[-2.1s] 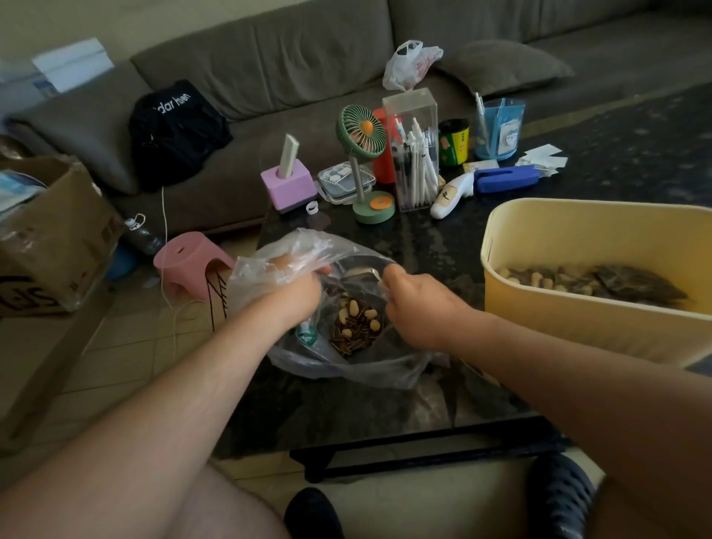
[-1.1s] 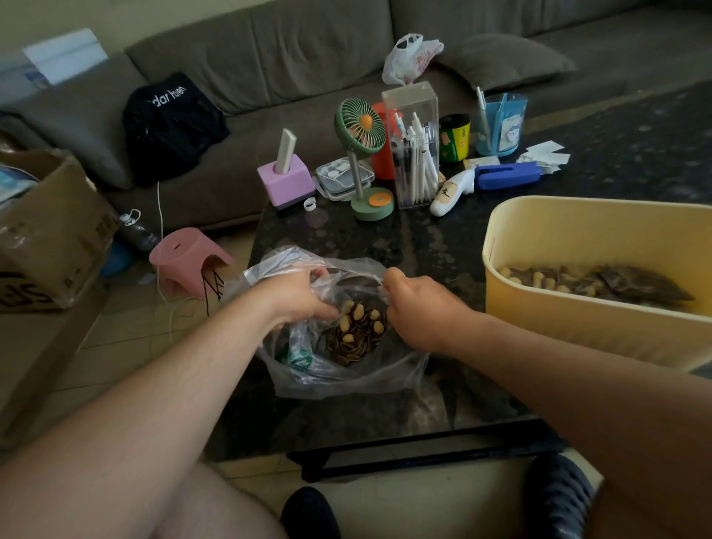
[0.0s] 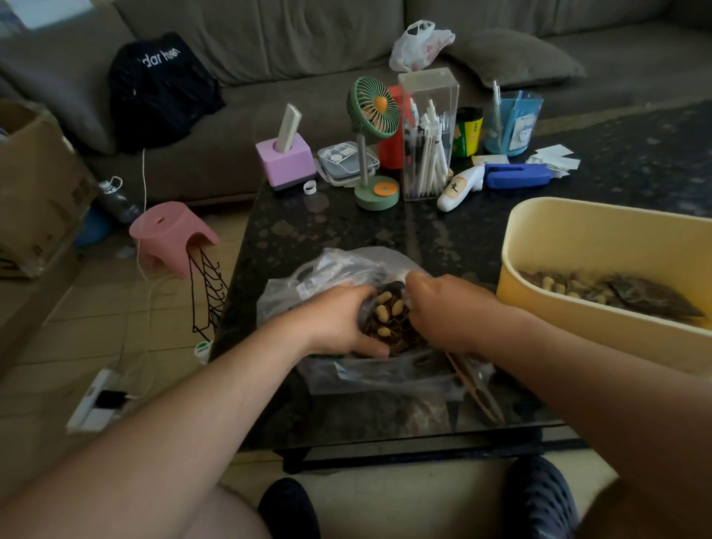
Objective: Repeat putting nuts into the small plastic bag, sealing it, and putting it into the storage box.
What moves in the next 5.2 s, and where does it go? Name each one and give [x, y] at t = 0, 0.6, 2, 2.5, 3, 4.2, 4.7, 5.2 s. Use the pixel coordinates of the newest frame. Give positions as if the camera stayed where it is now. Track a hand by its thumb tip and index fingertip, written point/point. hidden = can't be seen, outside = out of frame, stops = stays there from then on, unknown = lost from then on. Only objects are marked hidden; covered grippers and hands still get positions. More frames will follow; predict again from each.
small clear zip bag: hidden [381, 278] [390, 283] [377, 293] [378, 295] [351, 305] [364, 310] [360, 338]
long metal ladle: [456, 365] [441, 366] stops
left hand: [387, 354]/[379, 290] [400, 304]/[400, 266] [392, 267]/[388, 277] [374, 282]/[378, 282] [382, 296]/[386, 283] [381, 290]/[385, 280] [391, 300]/[395, 290] [392, 331]/[395, 323]
right hand: [413, 305]/[414, 295] [388, 289]/[384, 293] [381, 288]/[374, 294] [377, 277]/[374, 288] [375, 277]/[386, 275] [408, 335]/[401, 340] [413, 360]/[413, 360] [424, 330]/[399, 324]

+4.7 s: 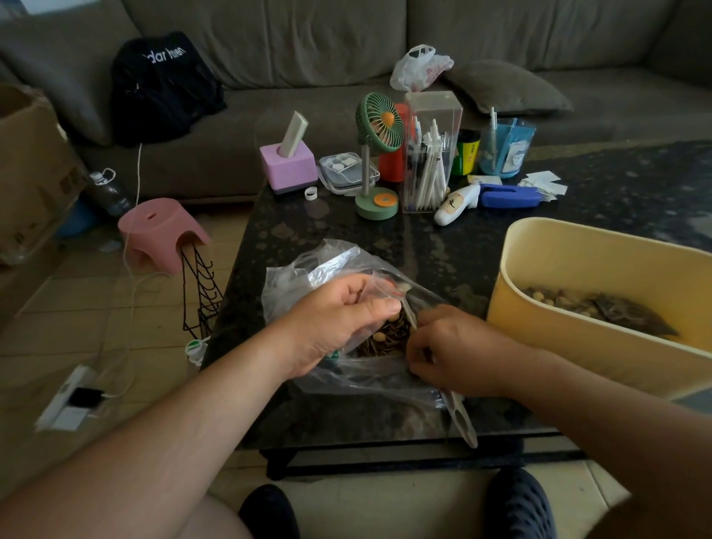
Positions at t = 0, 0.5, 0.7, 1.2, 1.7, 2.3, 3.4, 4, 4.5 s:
small clear zip bag: [367, 313] [363, 340] [360, 307] [355, 321] [363, 322] [374, 313] [367, 325] [363, 314] [375, 314]
long metal ladle: [436, 367] [435, 367] [435, 313] [429, 291] [445, 287] [486, 297] [481, 271] [499, 240] [456, 237]
left hand: [394, 304]/[399, 295] [396, 333]/[396, 327] [391, 300]/[388, 298] [381, 304]/[374, 302] [383, 293]/[384, 298] [401, 276]/[406, 286] [398, 348]/[384, 311] [395, 333]/[375, 285] [413, 328]/[387, 282]
right hand: [410, 365]/[409, 365] [420, 337]/[397, 330] [419, 311]/[399, 279] [425, 298]/[428, 304] [425, 296]/[430, 308] [454, 303]/[445, 314] [448, 277]/[436, 291] [463, 252]/[449, 268] [432, 250]/[428, 268]

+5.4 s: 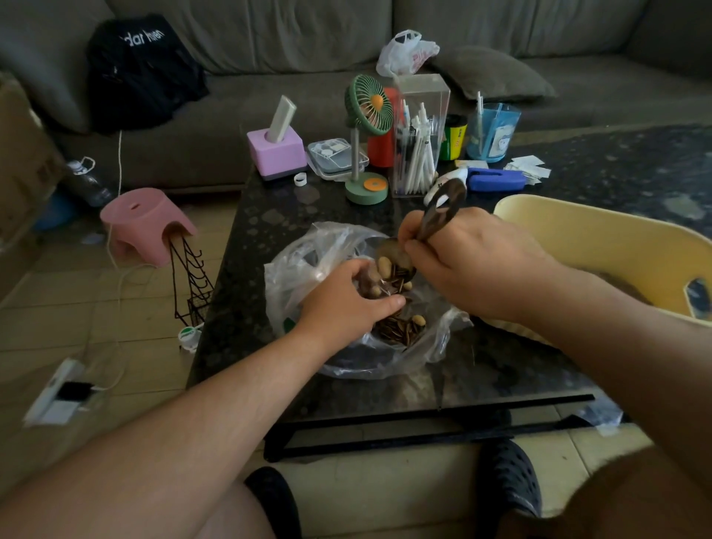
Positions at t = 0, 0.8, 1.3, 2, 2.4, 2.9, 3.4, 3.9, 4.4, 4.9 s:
small clear zip bag: [376, 291] [377, 283] [363, 307] [354, 300] [344, 300] [345, 294] [347, 291] [348, 292] [372, 291] [375, 288]
long metal ladle: [425, 231] [460, 216] [432, 257] [442, 240] [414, 280] [425, 303] [430, 267] [422, 263] [461, 263] [462, 266]
left hand: [404, 298]/[380, 269] [396, 270]/[391, 253] [382, 286]/[377, 281] [366, 261]/[367, 269] [364, 269]/[361, 265] [361, 288]/[363, 284] [368, 289]/[365, 291] [362, 298]/[348, 287] [385, 287]/[388, 280] [384, 295]/[376, 286]
right hand: [409, 235]/[411, 249] [442, 227]/[449, 245] [422, 277]/[435, 294] [425, 250]/[429, 265] [417, 288]/[401, 271] [413, 298]/[394, 281] [412, 267]/[411, 275] [410, 273]/[420, 292] [442, 267]/[438, 287] [439, 263]/[431, 285]

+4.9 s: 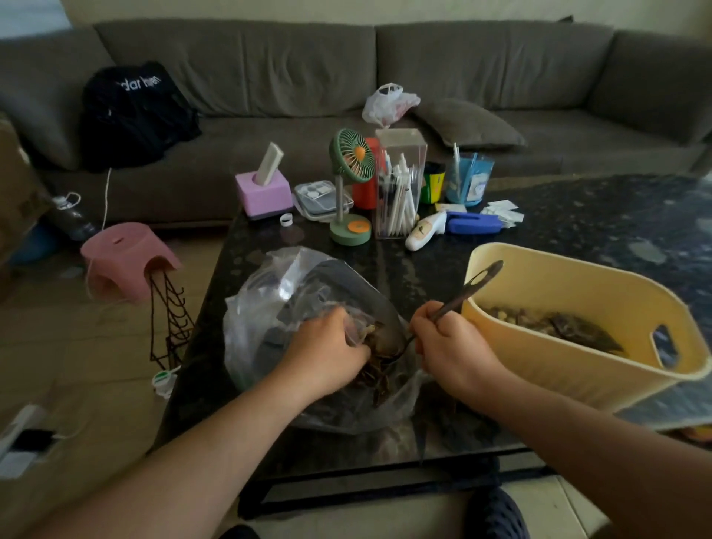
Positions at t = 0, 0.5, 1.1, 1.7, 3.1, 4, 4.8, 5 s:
small clear zip bag: [356, 333] [336, 329] [343, 331] [337, 323] [353, 330] [343, 318] [321, 316] [325, 316]
long metal ladle: [439, 313] [442, 312] [444, 267] [392, 319] [418, 322] [443, 277] [417, 291] [400, 305]
left hand: [365, 341]/[357, 332] [354, 335]/[352, 316] [364, 339]/[356, 314] [363, 329]/[347, 309] [375, 313]/[366, 335] [357, 326]/[354, 306] [334, 299]/[332, 289] [340, 300]/[342, 302]
right hand: [418, 311]/[410, 333] [411, 316]/[400, 330] [411, 267]/[404, 287] [373, 316]/[367, 310] [399, 322]/[402, 336] [415, 272]/[409, 287] [388, 290]/[388, 297] [378, 311]/[381, 327]

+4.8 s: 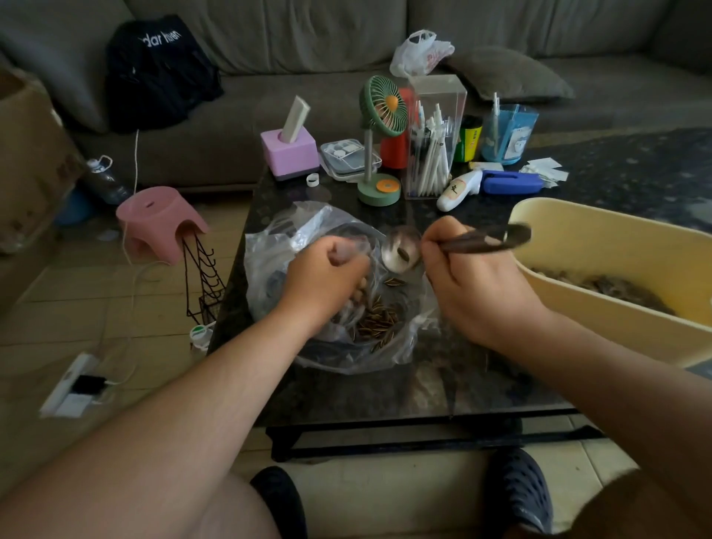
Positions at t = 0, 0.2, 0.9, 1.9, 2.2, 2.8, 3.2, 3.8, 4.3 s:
small clear zip bag: [352, 272] [356, 272] [353, 313] [357, 293] [361, 292] [356, 293] [354, 294] [346, 285] [355, 285]
long metal ladle: [456, 244] [437, 260] [434, 276] [489, 248] [493, 213] [419, 278] [419, 287] [421, 316] [424, 328]
left hand: [366, 255]/[363, 246] [373, 256]/[374, 259] [375, 304]/[368, 319] [376, 293]/[371, 275] [385, 297]/[376, 277] [377, 290]/[365, 272] [374, 291]/[361, 271] [331, 266]/[345, 246] [350, 264]/[361, 252]
right hand: [425, 243]/[424, 251] [413, 266]/[416, 282] [412, 284]/[421, 305] [457, 254]/[445, 270] [452, 214]/[440, 234] [396, 273]/[390, 269] [394, 274]/[386, 270] [403, 294]/[382, 285] [416, 301]/[392, 286]

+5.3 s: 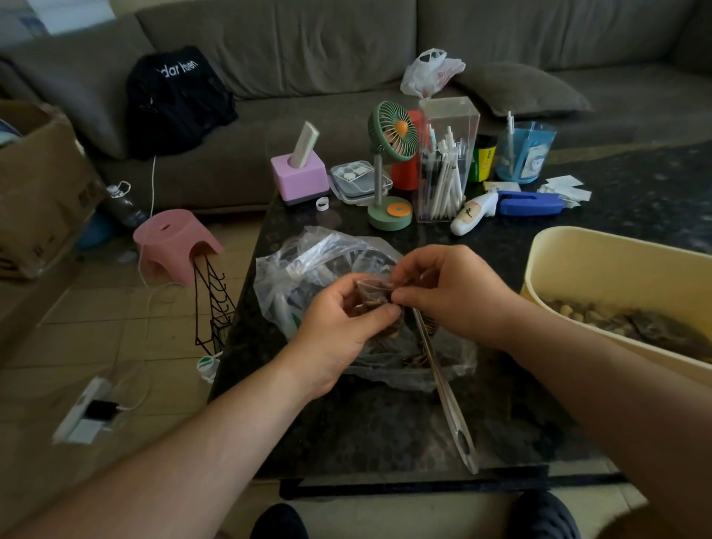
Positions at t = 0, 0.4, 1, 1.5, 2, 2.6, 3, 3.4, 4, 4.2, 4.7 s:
small clear zip bag: [378, 311] [386, 310] [394, 307] [397, 307] [396, 303] [397, 303] [395, 310] [399, 306] [398, 308] [401, 306] [408, 300]
left hand: [394, 313]/[388, 287] [386, 288]/[387, 272] [378, 282]/[379, 281] [382, 272]/[385, 274] [371, 272]/[381, 271] [374, 270]/[382, 268] [382, 277]/[387, 276] [380, 276]/[387, 276] [383, 280]/[392, 281] [389, 276]/[396, 279] [397, 269]/[405, 274]
right hand: [392, 295]/[390, 285] [396, 284]/[388, 276] [399, 280]/[388, 279] [406, 275]/[408, 260] [414, 268]/[423, 241] [415, 266]/[417, 238] [407, 277]/[404, 242] [409, 275]/[411, 234] [400, 286]/[402, 243] [398, 280]/[400, 238] [408, 272]/[400, 225]

